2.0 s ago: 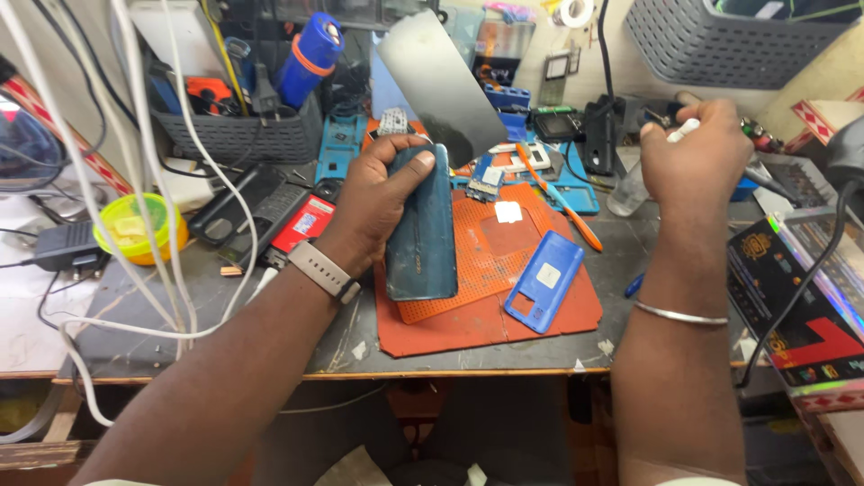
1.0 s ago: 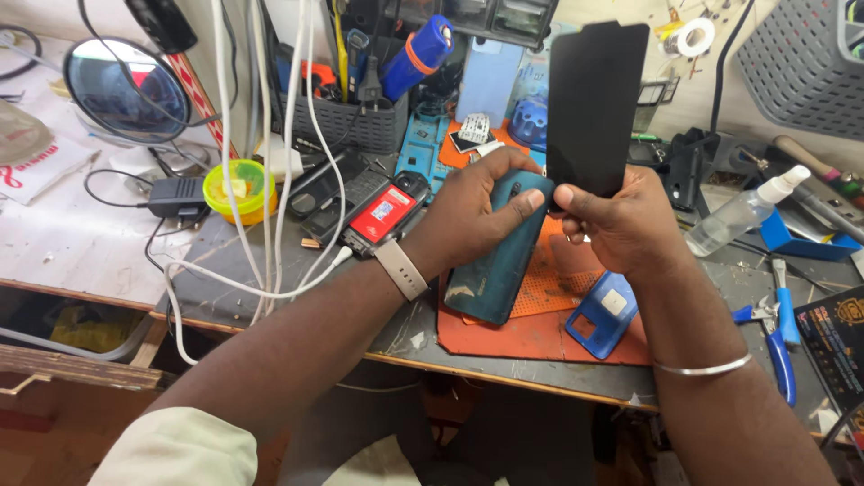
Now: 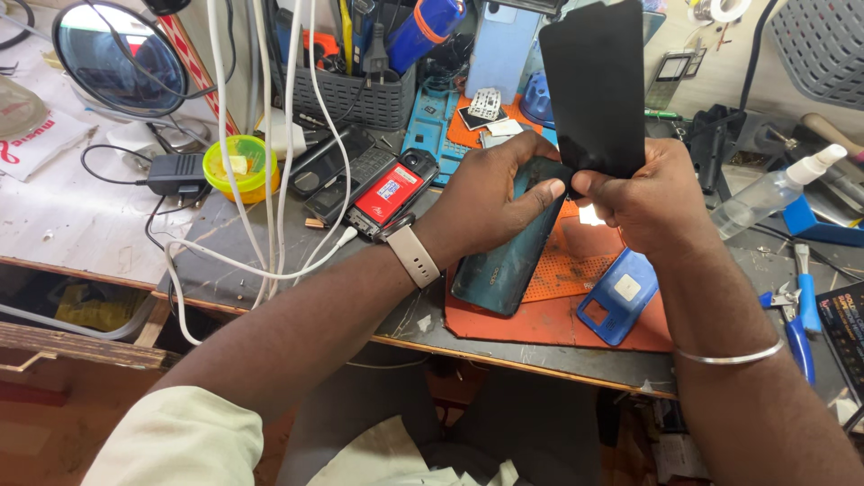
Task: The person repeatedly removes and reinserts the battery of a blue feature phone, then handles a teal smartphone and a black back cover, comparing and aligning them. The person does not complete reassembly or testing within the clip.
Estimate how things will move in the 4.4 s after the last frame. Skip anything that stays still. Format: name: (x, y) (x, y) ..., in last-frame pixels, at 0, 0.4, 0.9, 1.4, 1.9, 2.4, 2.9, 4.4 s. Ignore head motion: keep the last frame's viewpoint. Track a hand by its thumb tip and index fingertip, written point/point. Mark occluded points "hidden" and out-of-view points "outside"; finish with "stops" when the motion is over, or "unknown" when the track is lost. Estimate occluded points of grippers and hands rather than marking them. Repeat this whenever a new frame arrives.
teal smartphone: (512, 238) (517, 238) (516, 216) (515, 218) (511, 220) (506, 224) (505, 221) (514, 209)
thin black flexible sheet: (597, 94) (594, 96) (640, 79) (634, 104) (640, 118) (635, 126) (631, 127) (703, 90)
left hand: (559, 188)/(553, 161) (561, 189)/(550, 159) (551, 160)/(541, 138) (548, 156)/(541, 136) (549, 158)/(546, 143) (547, 157)/(544, 143) (544, 155)/(542, 140) (547, 165)/(521, 132)
right hand: (577, 183)/(585, 178) (581, 184)/(593, 179) (572, 168)/(572, 172) (569, 177)/(571, 186) (576, 182)/(572, 176) (572, 189)/(568, 178) (568, 195)/(564, 180) (619, 133)/(606, 142)

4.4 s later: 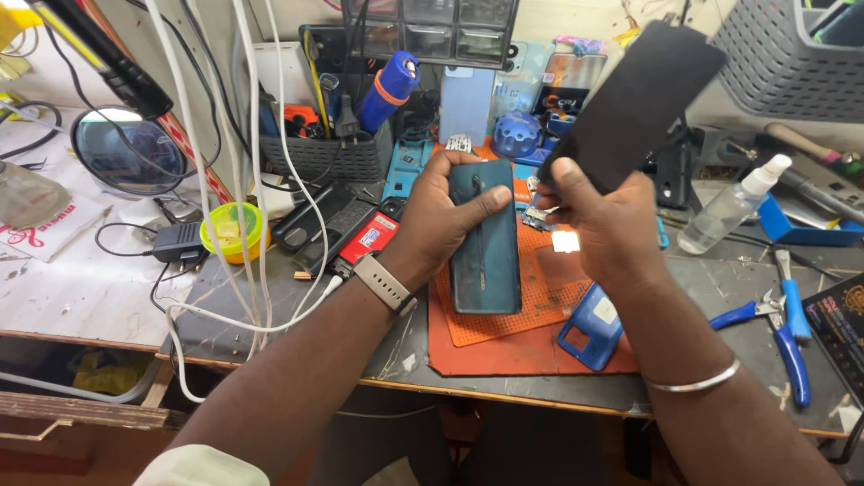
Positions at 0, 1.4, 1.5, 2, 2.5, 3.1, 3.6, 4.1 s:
teal smartphone: (485, 238) (482, 255) (480, 256) (467, 268) (462, 270) (457, 284) (456, 291) (475, 271)
thin black flexible sheet: (632, 115) (594, 125) (583, 132) (568, 135) (559, 157) (532, 168) (522, 181) (537, 162)
left hand: (507, 195)/(483, 166) (516, 222)/(488, 181) (515, 223)/(488, 183) (516, 242)/(484, 199) (510, 248)/(486, 208) (508, 272)/(490, 224) (511, 289)/(490, 216) (513, 289)/(475, 210)
right hand: (565, 160)/(557, 169) (532, 187)/(532, 197) (535, 187)/(533, 197) (529, 206)/(530, 201) (527, 210)/(525, 210) (518, 221)/(522, 215) (516, 230)/(520, 224) (530, 203)/(534, 201)

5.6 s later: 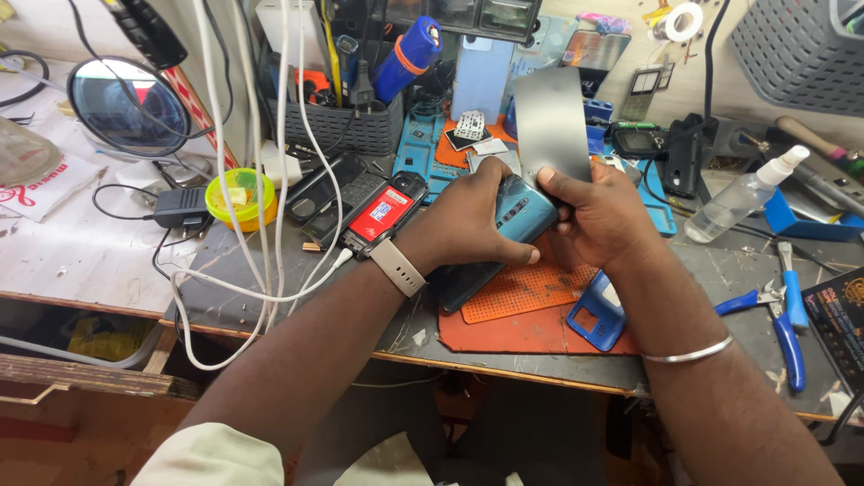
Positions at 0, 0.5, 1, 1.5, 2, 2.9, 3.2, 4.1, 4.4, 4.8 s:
teal smartphone: (497, 243) (486, 220) (512, 193) (506, 197) (502, 194) (505, 195) (505, 197) (496, 197) stops
thin black flexible sheet: (552, 132) (619, 126) (673, 154) (660, 194) (682, 109) (663, 114) (665, 133) (666, 121) (655, 135) (649, 117)
left hand: (530, 261)/(503, 179) (535, 209)/(497, 132) (549, 193)/(518, 116) (548, 186)/(514, 127) (502, 123)/(507, 130) (535, 147)/(515, 137) (543, 157)/(518, 136) (520, 149)/(490, 135) (526, 154)/(494, 137) (529, 151)/(500, 132)
right hand: (543, 176)/(549, 177) (551, 167)/(552, 159) (555, 171)/(565, 156) (550, 174)/(558, 167) (562, 169)/(562, 170) (542, 198)/(550, 175) (541, 200)/(550, 179) (544, 194)/(556, 183) (533, 195)/(540, 176) (531, 202)/(538, 184)

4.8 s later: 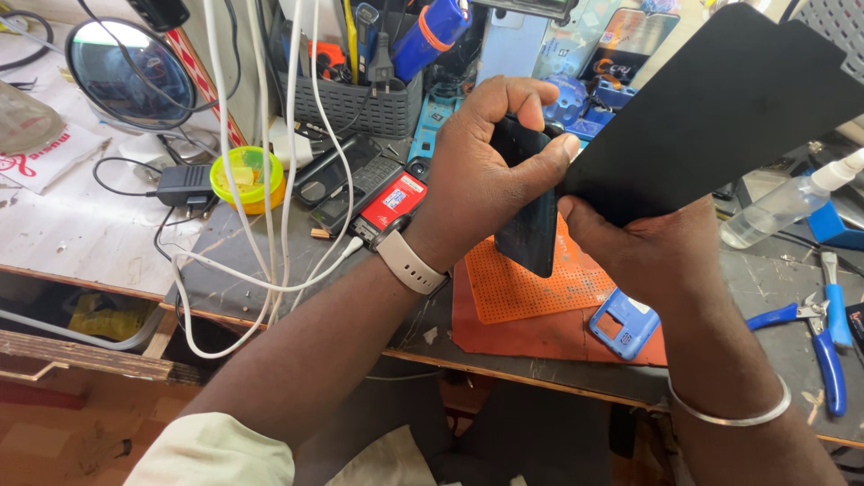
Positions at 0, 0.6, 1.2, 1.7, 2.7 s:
thin black flexible sheet: (709, 119) (684, 225) (742, 209) (702, 155) (687, 127)
left hand: (567, 150)/(536, 127) (571, 153)/(535, 130) (563, 165)/(530, 123) (550, 155)/(511, 124) (560, 161)/(528, 125)
right hand: (563, 206)/(574, 186) (566, 207)/(579, 197) (584, 201)/(595, 186) (567, 210)/(580, 194) (560, 220)/(571, 204)

